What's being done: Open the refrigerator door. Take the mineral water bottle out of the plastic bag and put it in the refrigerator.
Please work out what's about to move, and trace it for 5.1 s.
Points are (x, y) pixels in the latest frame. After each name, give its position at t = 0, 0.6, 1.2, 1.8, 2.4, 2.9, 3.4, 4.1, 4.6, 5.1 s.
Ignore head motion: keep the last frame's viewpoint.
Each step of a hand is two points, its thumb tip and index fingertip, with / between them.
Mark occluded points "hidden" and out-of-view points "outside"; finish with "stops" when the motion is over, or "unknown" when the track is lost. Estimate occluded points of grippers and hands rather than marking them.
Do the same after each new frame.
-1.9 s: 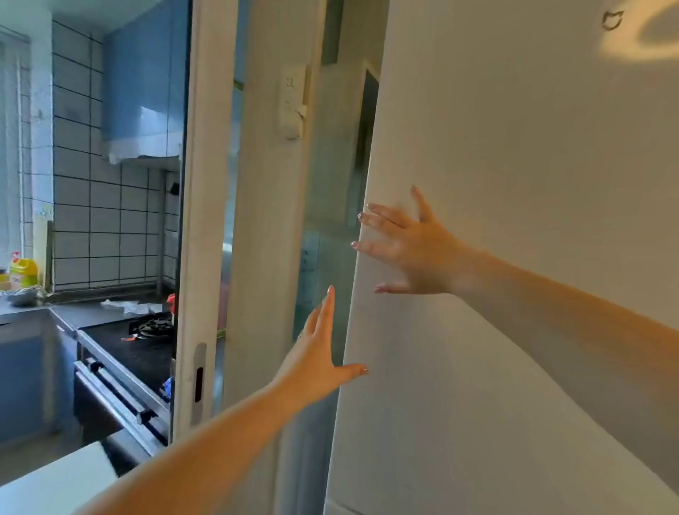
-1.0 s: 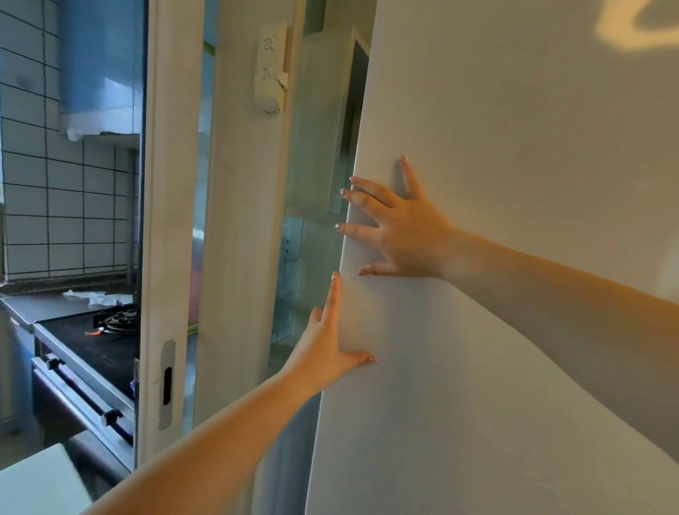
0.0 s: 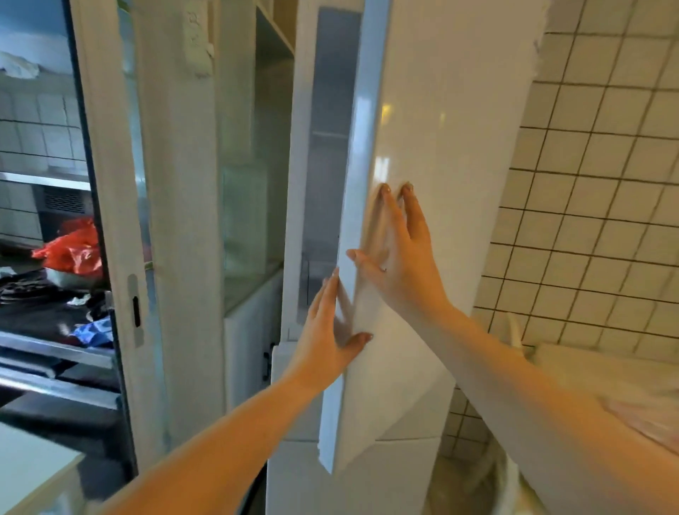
white refrigerator door: (430, 181) (533, 215) outside (669, 279) (635, 280) (635, 275) (642, 298) outside hidden hidden
left hand: (374, 330)/(336, 270) (559, 457)/(493, 366) outside (638, 490)/(624, 414) (628, 484)/(636, 420) (658, 493)/(662, 416) outside outside outside outside
right hand: (348, 249)/(388, 184) (533, 355)/(588, 286) outside outside (676, 502)/(668, 438) outside outside outside outside outside

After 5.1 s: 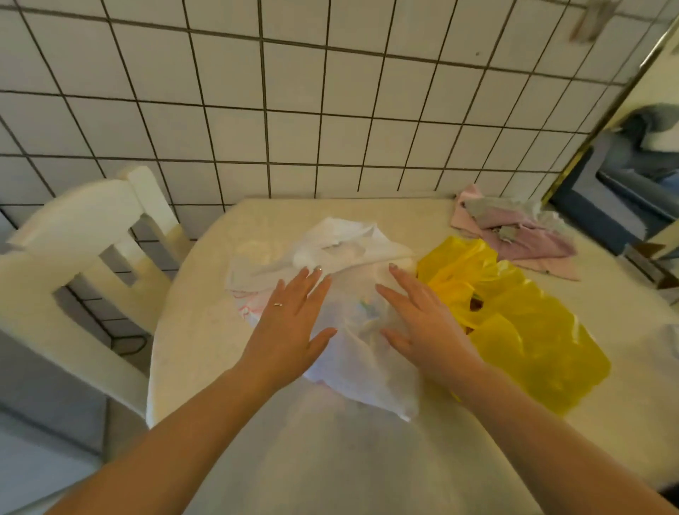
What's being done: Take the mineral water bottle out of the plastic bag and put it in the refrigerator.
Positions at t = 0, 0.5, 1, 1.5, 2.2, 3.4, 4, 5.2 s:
white plastic bag: (345, 308) (355, 324) (356, 323) (351, 325) (354, 328) (356, 335) (357, 335) (345, 346)
left hand: (334, 325)/(325, 278) (339, 306)/(340, 268) (335, 303)/(335, 280) (322, 379)/(344, 348) (353, 323)/(344, 285) (365, 321)/(360, 310) (368, 339)/(358, 314) (336, 418)/(346, 389)
right hand: (381, 331)/(381, 290) (379, 290)/(367, 280) (382, 320)/(360, 301) (398, 344)/(383, 335) (369, 300)/(360, 271) (366, 308)/(367, 280) (381, 328)/(373, 324) (374, 411)/(360, 390)

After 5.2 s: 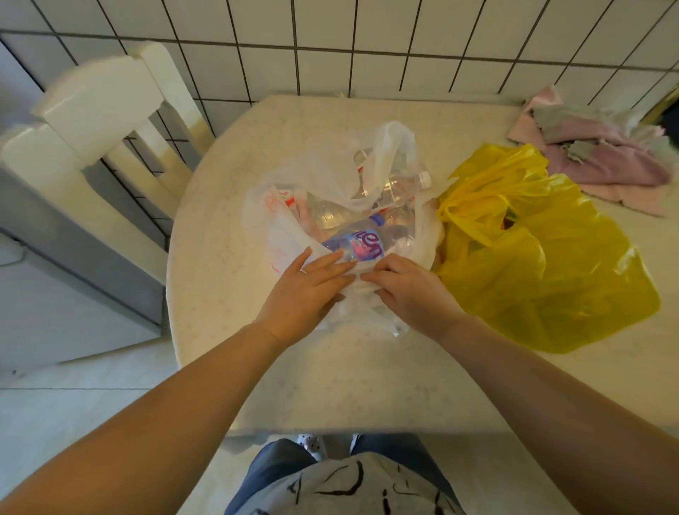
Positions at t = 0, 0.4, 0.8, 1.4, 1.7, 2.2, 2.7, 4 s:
white plastic bag: (350, 234) (351, 235) (358, 238) (357, 219) (355, 232) (358, 217) (359, 236) (359, 236)
water bottle with red label and white cap: hidden hidden hidden (339, 166) (339, 166) (339, 166) (339, 166) (339, 150)
water bottle with red label and white cap: hidden hidden hidden (361, 185) (361, 185) (361, 185) (361, 185) (365, 171)
left hand: (339, 298)/(349, 273) (346, 235)/(344, 210) (347, 201)/(349, 168) (343, 147)/(337, 116) (341, 151)/(335, 127) (366, 150)/(358, 120) (387, 202)/(389, 167) (355, 158)/(345, 109)
right hand: (374, 293)/(362, 273) (387, 229)/(382, 196) (377, 184)/(374, 181) (352, 134)/(352, 102) (349, 134)/(349, 128) (386, 165)/(374, 148) (434, 189)/(411, 164) (383, 159)/(380, 141)

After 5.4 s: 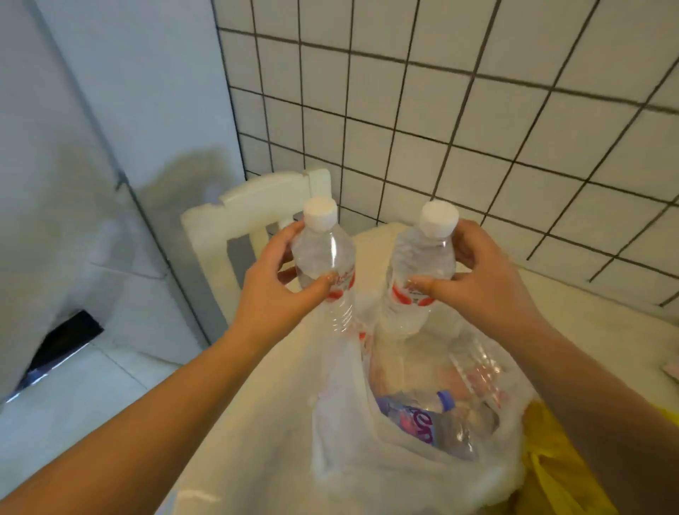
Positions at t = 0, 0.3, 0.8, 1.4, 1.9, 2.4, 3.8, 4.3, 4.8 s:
water bottle with red label and white cap: (329, 278) outside hidden hidden outside outside outside outside outside
water bottle with red label and white cap: (416, 278) (199, 315) outside outside outside outside outside outside outside
left hand: (336, 276)/(310, 218) (65, 382)/(4, 288) unknown
right hand: (406, 283)/(434, 219) (163, 338)/(164, 232) unknown

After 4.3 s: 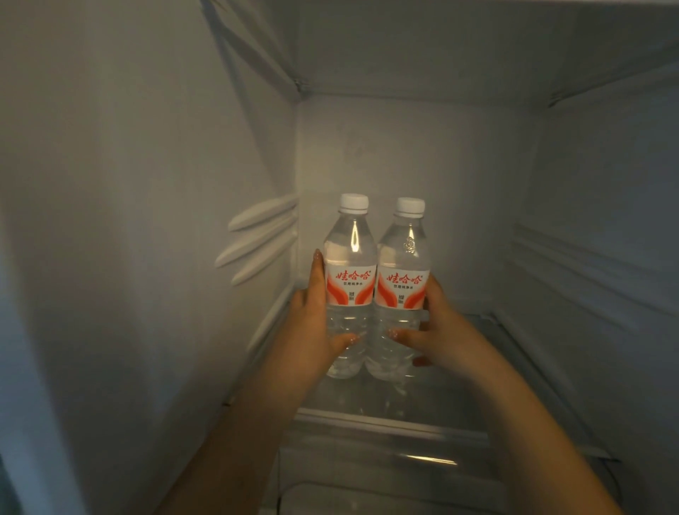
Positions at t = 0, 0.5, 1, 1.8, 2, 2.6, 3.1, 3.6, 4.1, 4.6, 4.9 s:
water bottle with red label and white cap: (348, 289) (330, 258) (314, 246) (314, 245) (314, 245) (314, 245) hidden hidden hidden hidden hidden
water bottle with red label and white cap: (400, 290) (369, 261) (350, 249) (348, 250) (348, 250) (348, 250) hidden hidden hidden hidden hidden
left hand: (373, 328)/(328, 250) (344, 254)/(330, 249) (329, 257)/(308, 246) (358, 318)/(341, 271) (363, 388)/(352, 314) unknown
right hand: (378, 325)/(400, 266) (347, 280)/(376, 243) (332, 264)/(356, 235) (391, 298)/(404, 261) (414, 364)/(429, 312) unknown

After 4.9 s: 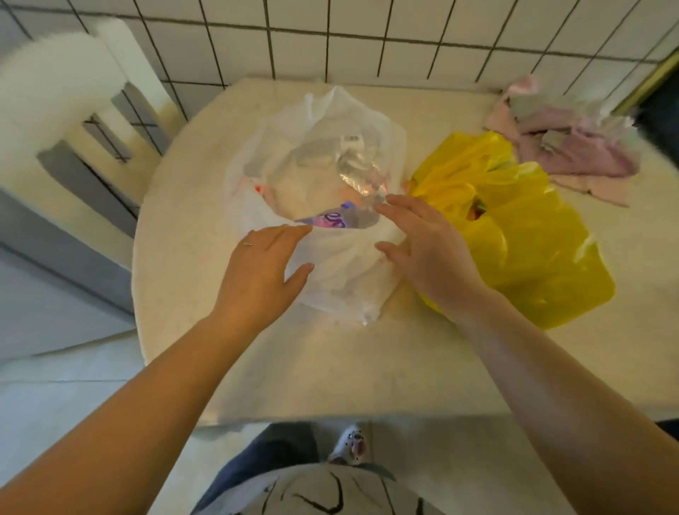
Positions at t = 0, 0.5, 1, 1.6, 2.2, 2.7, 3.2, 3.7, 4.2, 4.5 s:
water bottle with purple label and cap: hidden hidden (353, 221) (358, 226) (336, 180) (302, 149) (295, 160) (291, 160) (290, 161) (292, 167)
water bottle with purple label and cap: (329, 218) (329, 218) (329, 218) (329, 218) (329, 218) (329, 218) (316, 227) (313, 185) (323, 143) (330, 157)
left hand: (311, 262)/(304, 229) (320, 258)/(324, 240) (338, 225)/(335, 222) (367, 232)/(360, 200) (339, 202)/(327, 161) (315, 168)/(298, 135) (309, 178)/(287, 155) (304, 179)/(285, 153) (303, 167)/(284, 141) (308, 184)/(287, 145)
right hand: (381, 243)/(377, 199) (354, 243)/(340, 218) (375, 208)/(367, 195) (377, 225)/(368, 210) (360, 148)/(345, 124) (335, 155)/(335, 149) (344, 212)/(328, 208) (342, 180)/(326, 170) (331, 157)/(322, 132) (330, 183)/(333, 150)

